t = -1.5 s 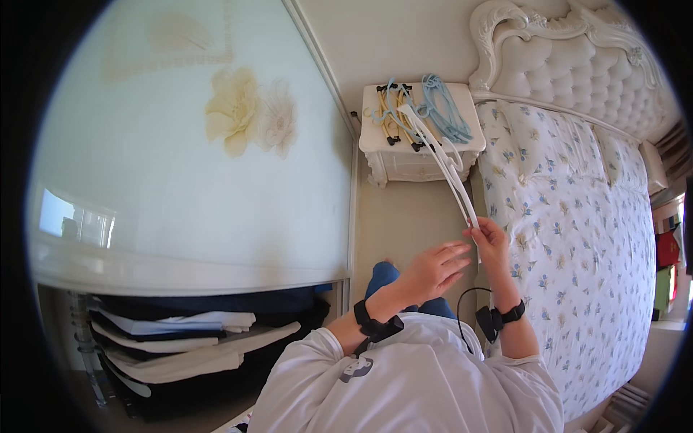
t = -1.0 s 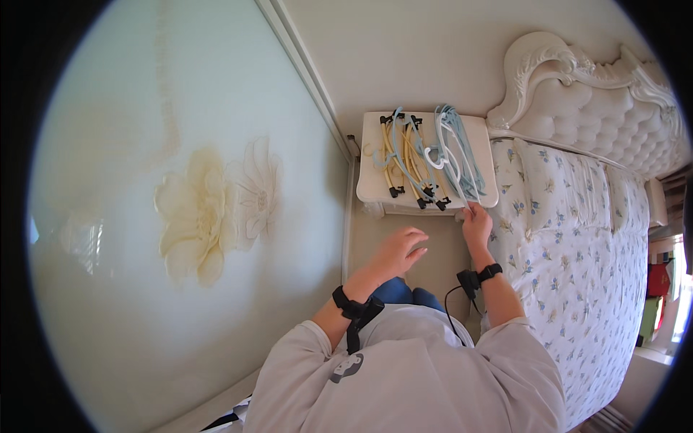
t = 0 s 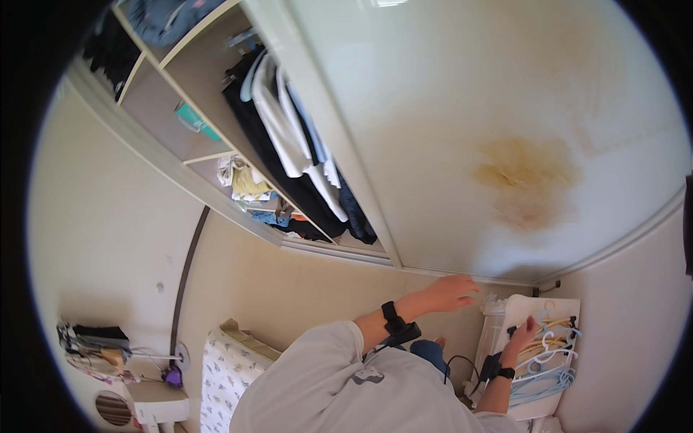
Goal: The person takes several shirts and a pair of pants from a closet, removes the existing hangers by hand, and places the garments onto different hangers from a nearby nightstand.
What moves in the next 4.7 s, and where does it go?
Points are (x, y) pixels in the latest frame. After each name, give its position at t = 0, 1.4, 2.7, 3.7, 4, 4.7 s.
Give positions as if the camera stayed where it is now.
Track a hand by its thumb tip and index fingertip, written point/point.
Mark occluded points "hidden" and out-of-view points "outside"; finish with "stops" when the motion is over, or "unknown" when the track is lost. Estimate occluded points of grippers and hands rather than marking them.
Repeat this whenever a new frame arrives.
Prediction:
bunch of black and white shirts on hangers: (298, 124) (279, 80) (293, 84) (275, 78) stops
white T-shirt with dark-trimmed collar: (279, 128) (279, 128) (285, 96) (302, 91) stops
left hand: (470, 303)/(474, 292) (316, 117)/(311, 93) (293, 89)/(297, 88) (308, 105)/(308, 88) (289, 103)/(291, 99) (288, 105)/(298, 96)
right hand: (524, 316)/(527, 310) (298, 92)/(307, 68) (312, 88)/(319, 69) (285, 98)/(283, 77) (304, 87)/(305, 70) (300, 67)/(313, 57)

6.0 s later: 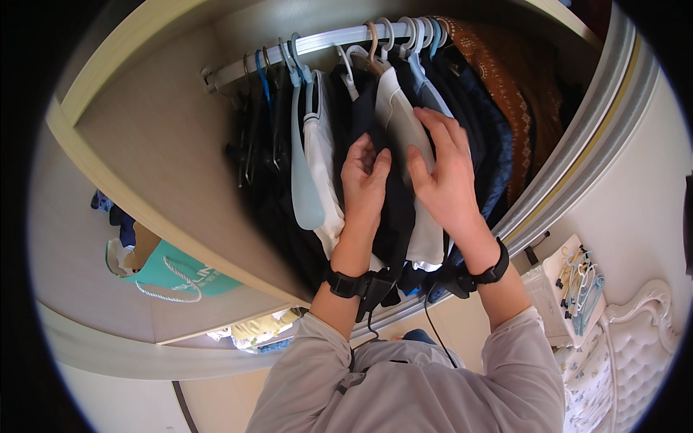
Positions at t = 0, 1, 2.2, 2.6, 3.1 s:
bunch of black and white shirts on hangers: (395, 162) (379, 165) (396, 212) (440, 262) (494, 327)
left hand: (387, 149)/(368, 132) (372, 151)/(351, 130) (406, 206)/(405, 210) (436, 268)/(442, 264) (500, 352)/(502, 339)
right hand: (419, 145)/(423, 113) (382, 129)/(404, 97) (400, 234)/(416, 204) (433, 292)/(459, 260) (508, 368)/(537, 350)

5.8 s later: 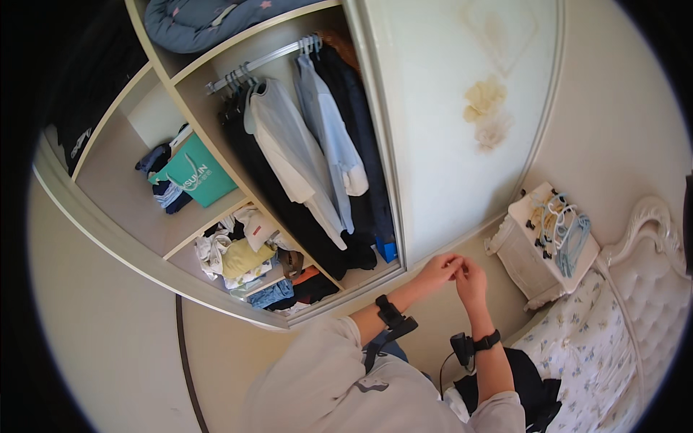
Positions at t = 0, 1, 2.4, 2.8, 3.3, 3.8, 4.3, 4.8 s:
white T-shirt with dark-trimmed collar: (287, 146) (287, 146) (309, 125) (333, 152) (357, 183) (362, 192) (410, 221) (446, 280)
light blue collared shirt: (334, 141) (319, 117) (304, 98) (343, 126) (367, 153) (380, 171) (438, 220) (477, 285)
left hand: (459, 257)/(464, 262) (273, 120)/(258, 107) (304, 115)/(298, 108) (348, 162)/(340, 143) (332, 130)/(325, 122) (360, 153)/(356, 149) (422, 177)/(430, 175) (472, 235)/(480, 233)
right hand: (457, 265)/(456, 261) (312, 94)/(315, 75) (299, 103)/(300, 100) (333, 145)/(340, 132) (373, 184)/(375, 164) (404, 211)/(406, 192) (438, 260)/(451, 251) (459, 338)/(463, 342)

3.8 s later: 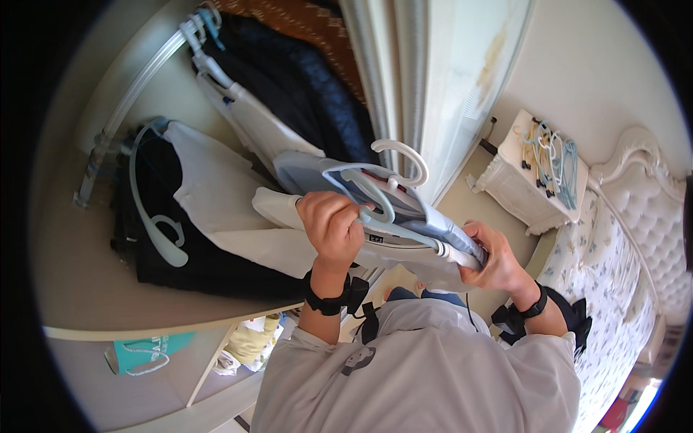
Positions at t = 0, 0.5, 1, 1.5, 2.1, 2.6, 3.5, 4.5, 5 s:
white T-shirt with dark-trimmed collar: (384, 247) (442, 261) (477, 287) (524, 314) (541, 333) (531, 338) (546, 330) stops
light blue collared shirt: (390, 200) (491, 244) (538, 290) (566, 340) (568, 347) (579, 366) hidden hidden hidden
left hand: (367, 202)/(362, 202) (478, 213)/(493, 211) (538, 258)/(549, 256) (596, 312)/(604, 314) (605, 338)/(607, 335) (592, 342)/(602, 344) (564, 285)/(562, 279) (218, 210)/(195, 212) (267, 177)/(235, 168)
right hand: (464, 263)/(461, 239) (516, 302)/(526, 287) (540, 348)/(542, 349) (570, 371)/(572, 373) (568, 376)/(568, 376) (566, 374)/(566, 376) (557, 303)/(556, 297) (290, 208)/(270, 195) (279, 163)/(264, 131)

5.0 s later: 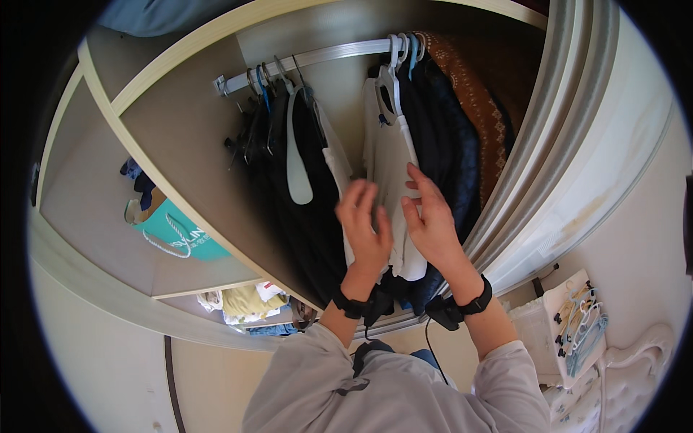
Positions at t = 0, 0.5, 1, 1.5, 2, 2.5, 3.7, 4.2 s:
white T-shirt with blue label: (394, 173) (394, 173) (395, 180) (405, 257) (444, 347) outside outside outside
left hand: (386, 201)/(371, 177) (389, 160)/(402, 155) (374, 165)/(387, 162) (364, 198)/(329, 168) (477, 278)/(482, 277) outside outside (477, 294)/(484, 287)
right hand: (402, 199)/(407, 168) (400, 169)/(405, 140) (399, 140)/(403, 118) (467, 304)/(468, 277) outside/(491, 425) outside outside (478, 340)/(477, 328)

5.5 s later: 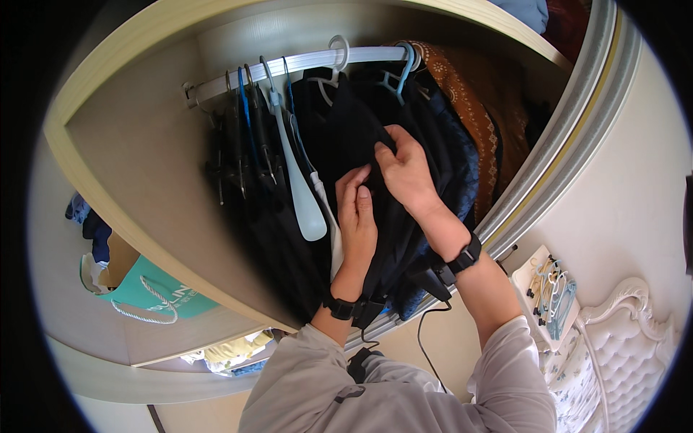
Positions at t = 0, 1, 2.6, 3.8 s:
black shirt on white hanger: (363, 162) (402, 277) (393, 299) (488, 388)
black garment on blue hanger: (422, 135) (422, 135) (407, 212) outside
left hand: (365, 186)/(370, 169) (344, 203)/(338, 194) (341, 208)/(338, 197) (554, 388)/(567, 380)
right hand: (381, 146)/(378, 138) (457, 286)/(450, 273) (455, 238)/(454, 222) outside

